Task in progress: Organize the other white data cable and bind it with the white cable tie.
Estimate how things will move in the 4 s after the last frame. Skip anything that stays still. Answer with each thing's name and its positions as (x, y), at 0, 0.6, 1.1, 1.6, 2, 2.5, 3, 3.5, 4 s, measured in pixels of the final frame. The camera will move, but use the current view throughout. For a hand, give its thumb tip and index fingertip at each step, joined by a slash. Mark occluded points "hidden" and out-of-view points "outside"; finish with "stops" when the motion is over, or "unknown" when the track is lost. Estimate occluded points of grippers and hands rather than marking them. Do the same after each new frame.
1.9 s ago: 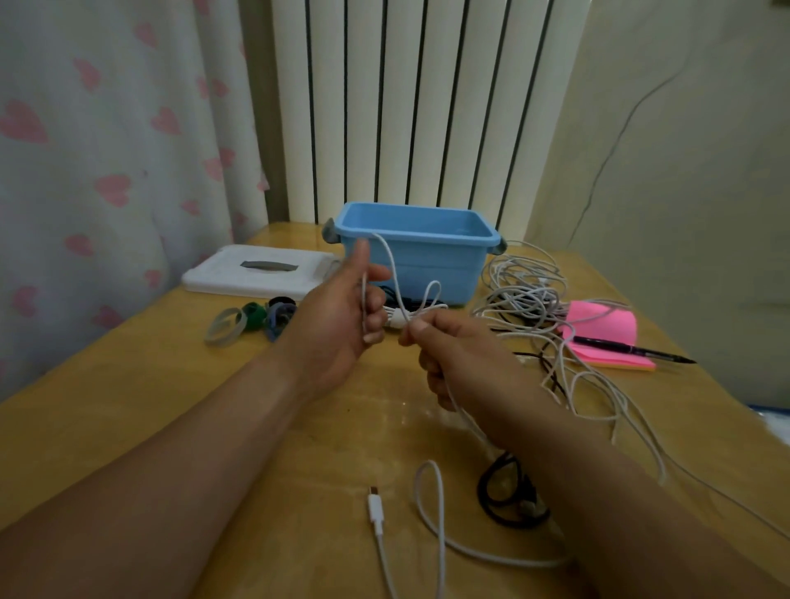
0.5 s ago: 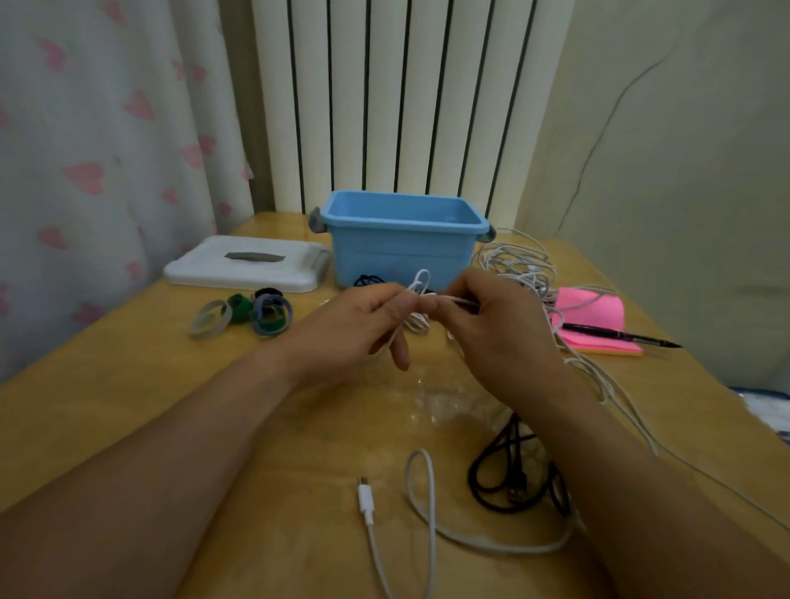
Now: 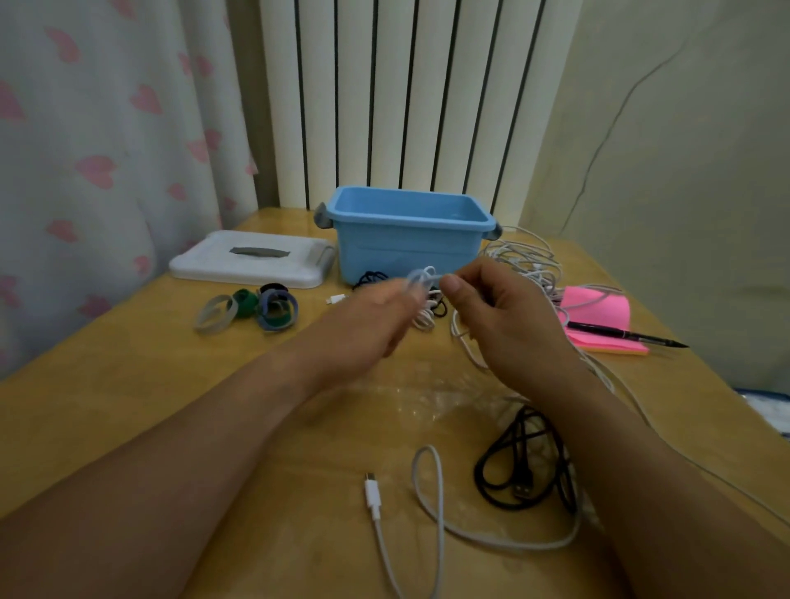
long white data cable: (417, 284) (387, 273) (304, 226) (422, 302) (386, 262) (390, 268) (376, 271) (353, 254) (409, 310)
left hand: (423, 283)/(412, 322) (396, 269)/(417, 302) (320, 223)/(339, 247) (428, 299)/(443, 335) (396, 258)/(384, 307) (409, 262)/(434, 297) (389, 257)/(424, 287) (384, 250)/(379, 293) (439, 318)/(439, 340)
right hand: (450, 279)/(451, 297) (399, 315)/(410, 326) (412, 342)/(429, 351) (440, 298)/(469, 308) (457, 282)/(464, 305) (409, 315)/(413, 318) (397, 327)/(396, 314) (421, 327)/(444, 344) (430, 318)/(435, 322)

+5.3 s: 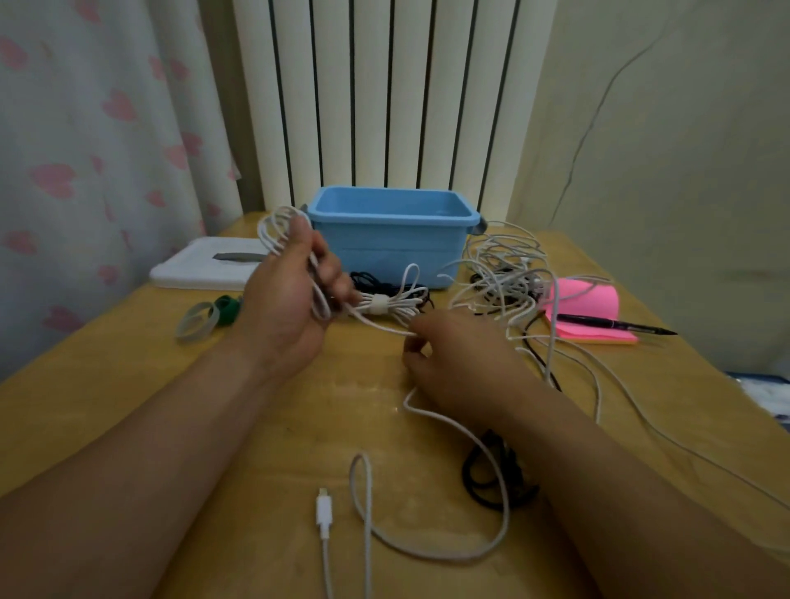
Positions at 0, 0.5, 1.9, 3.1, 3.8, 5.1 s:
long white data cable: (294, 247) (385, 304) (341, 263) (386, 307) (349, 275) (361, 278)
left hand: (299, 218)/(327, 247) (430, 335)/(410, 339) (355, 250)/(395, 287) (414, 321)/(411, 341) (389, 266)/(383, 306) (386, 293)/(379, 319)
right hand: (412, 348)/(415, 354) (418, 338)/(418, 322) (403, 332)/(403, 333) (421, 333)/(412, 326) (419, 295)/(423, 324) (415, 323)/(436, 346)

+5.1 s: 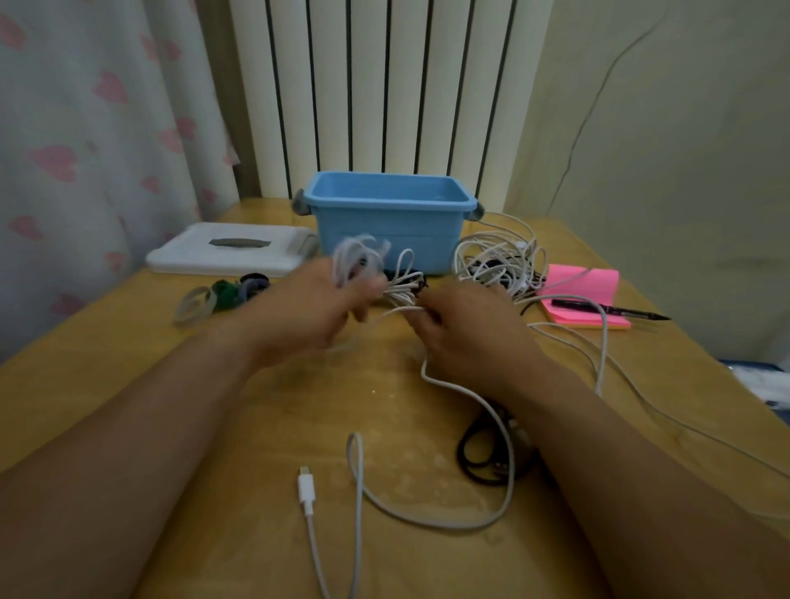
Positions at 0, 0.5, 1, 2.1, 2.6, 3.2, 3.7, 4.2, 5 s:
long white data cable: (357, 262) (361, 255) (326, 244) (305, 230) (362, 254) (415, 273) (411, 287) (420, 279) (34, 173)
left hand: (382, 276)/(375, 302) (388, 276)/(382, 298) (358, 243)/(353, 274) (335, 222)/(336, 243) (389, 261)/(404, 271) (404, 322)/(430, 319) (425, 310)/(412, 300) (420, 307)/(418, 302) (79, 165)/(106, 179)
right hand: (411, 307)/(431, 330) (412, 313)/(419, 317) (412, 276)/(422, 308) (358, 338)/(352, 320) (392, 293)/(404, 288) (375, 281)/(417, 234) (412, 262)/(428, 268) (405, 257)/(418, 275) (174, 291)/(175, 301)

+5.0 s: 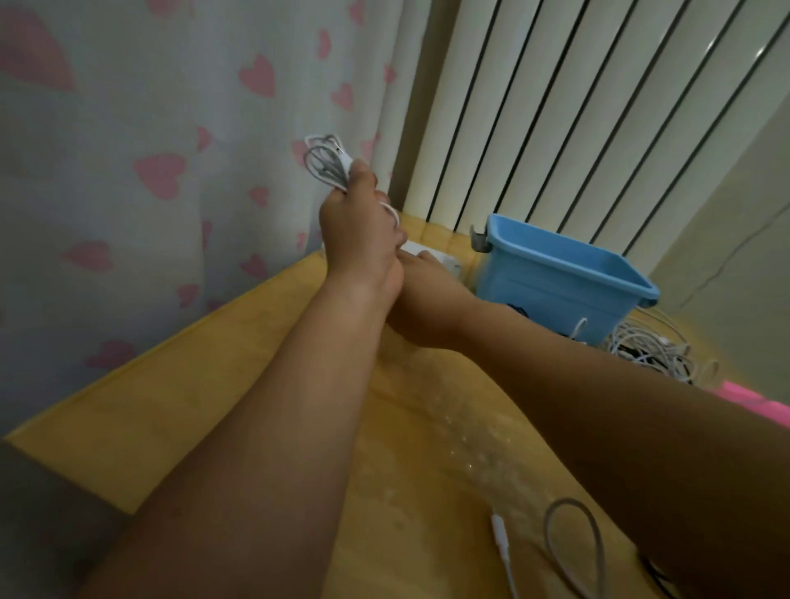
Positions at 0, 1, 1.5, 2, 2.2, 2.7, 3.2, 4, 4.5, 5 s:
long white data cable: (333, 169) (585, 332) (588, 331) (581, 323) (579, 315) (577, 309) (588, 315) (598, 322) (590, 321) (587, 316)
white cable tie: hidden (531, 326) (540, 324) (550, 317) (552, 312) (557, 318) (561, 324) (570, 326) (570, 327) (576, 320)
left hand: (363, 171)/(382, 188) (541, 365)/(560, 383) (564, 371)/(580, 372) (562, 316)/(582, 337) (555, 304)/(576, 323) (567, 285)/(558, 299) (573, 284)/(575, 325) (581, 343)/(577, 333) (578, 336)/(580, 349) (577, 312)/(591, 341)
right hand: (376, 291)/(370, 299) (561, 342)/(557, 363) (574, 333)/(574, 368) (589, 329)/(585, 354) (586, 328)/(579, 342) (582, 327)/(582, 332) (580, 332)/(580, 334) (592, 333)/(579, 342) (592, 343)/(586, 347) (592, 331)/(589, 349)

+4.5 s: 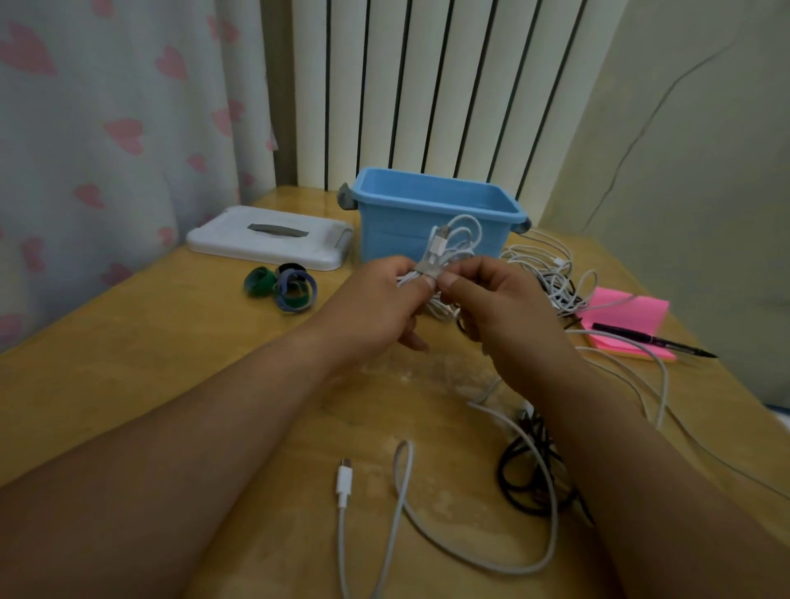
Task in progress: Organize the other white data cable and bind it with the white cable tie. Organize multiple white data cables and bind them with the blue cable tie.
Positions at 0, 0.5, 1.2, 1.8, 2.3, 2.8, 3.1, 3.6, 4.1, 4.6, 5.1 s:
long white data cable: (438, 257) (436, 252) (457, 249) (441, 249) (443, 254) (433, 259) (438, 258) (420, 259) (425, 324) (439, 318) (439, 318)
white cable tie: (428, 268) (433, 260) (442, 259) (430, 256) (433, 262) (427, 258) (430, 258) (414, 261) (411, 318) stops
white data cable with USB-C plug: (444, 548) (444, 548) (444, 548) (444, 548) (444, 548) (444, 548) (444, 548) (444, 548) (444, 548) (444, 548) (428, 390)
left hand: (430, 275)/(437, 288) (421, 251)/(439, 277) (440, 269)/(433, 264) (426, 261)/(427, 273) (422, 248)/(441, 276) (421, 246)/(437, 299) (420, 248)/(441, 288) (392, 252)/(394, 268) (403, 308)/(407, 303) (374, 251)/(376, 233) (400, 289)/(425, 319)
right hand: (445, 279)/(439, 284) (442, 267)/(444, 285) (451, 270)/(438, 269) (443, 275)/(436, 282) (439, 272)/(436, 285) (428, 271)/(421, 293) (437, 269)/(431, 284) (452, 274)/(453, 254) (496, 279)/(492, 264) (459, 286)/(423, 265) (432, 302)/(422, 323)

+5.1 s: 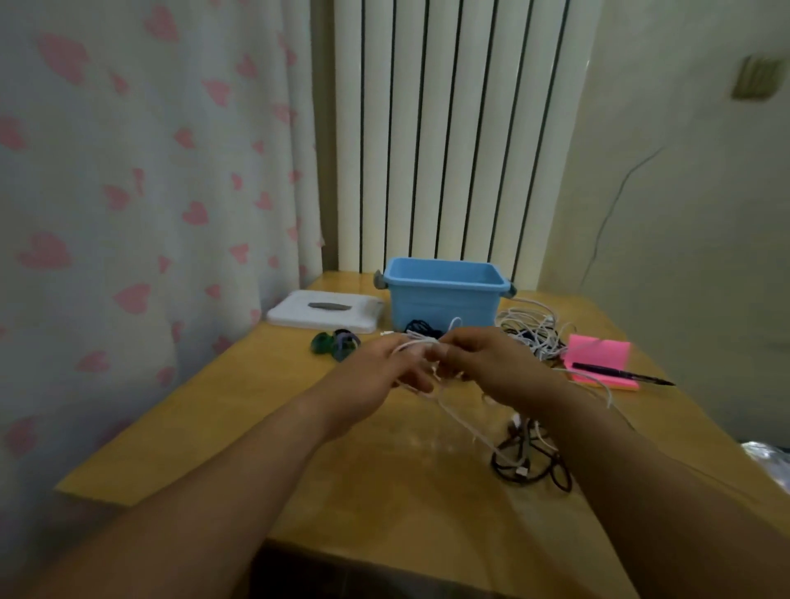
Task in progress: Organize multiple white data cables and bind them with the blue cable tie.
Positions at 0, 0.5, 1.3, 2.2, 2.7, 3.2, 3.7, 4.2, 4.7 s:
white data cable with USB-C plug: (438, 398) (464, 367) (442, 328) (441, 303) (422, 336) (384, 305) (444, 339) (431, 324) (432, 342)
left hand: (417, 337)/(434, 355) (421, 283)/(448, 321) (446, 319)/(447, 323) (423, 304)/(433, 326) (409, 298)/(432, 319) (377, 273)/(397, 299) (457, 335)/(445, 371) (458, 315)/(459, 335) (446, 315)/(460, 321)
right hand: (437, 345)/(433, 359) (442, 337)/(430, 349) (461, 332)/(457, 341) (465, 325)/(464, 332) (431, 350)/(439, 344) (451, 348)/(459, 347) (455, 347)/(467, 340) (461, 329)/(462, 333) (445, 343)/(442, 336)

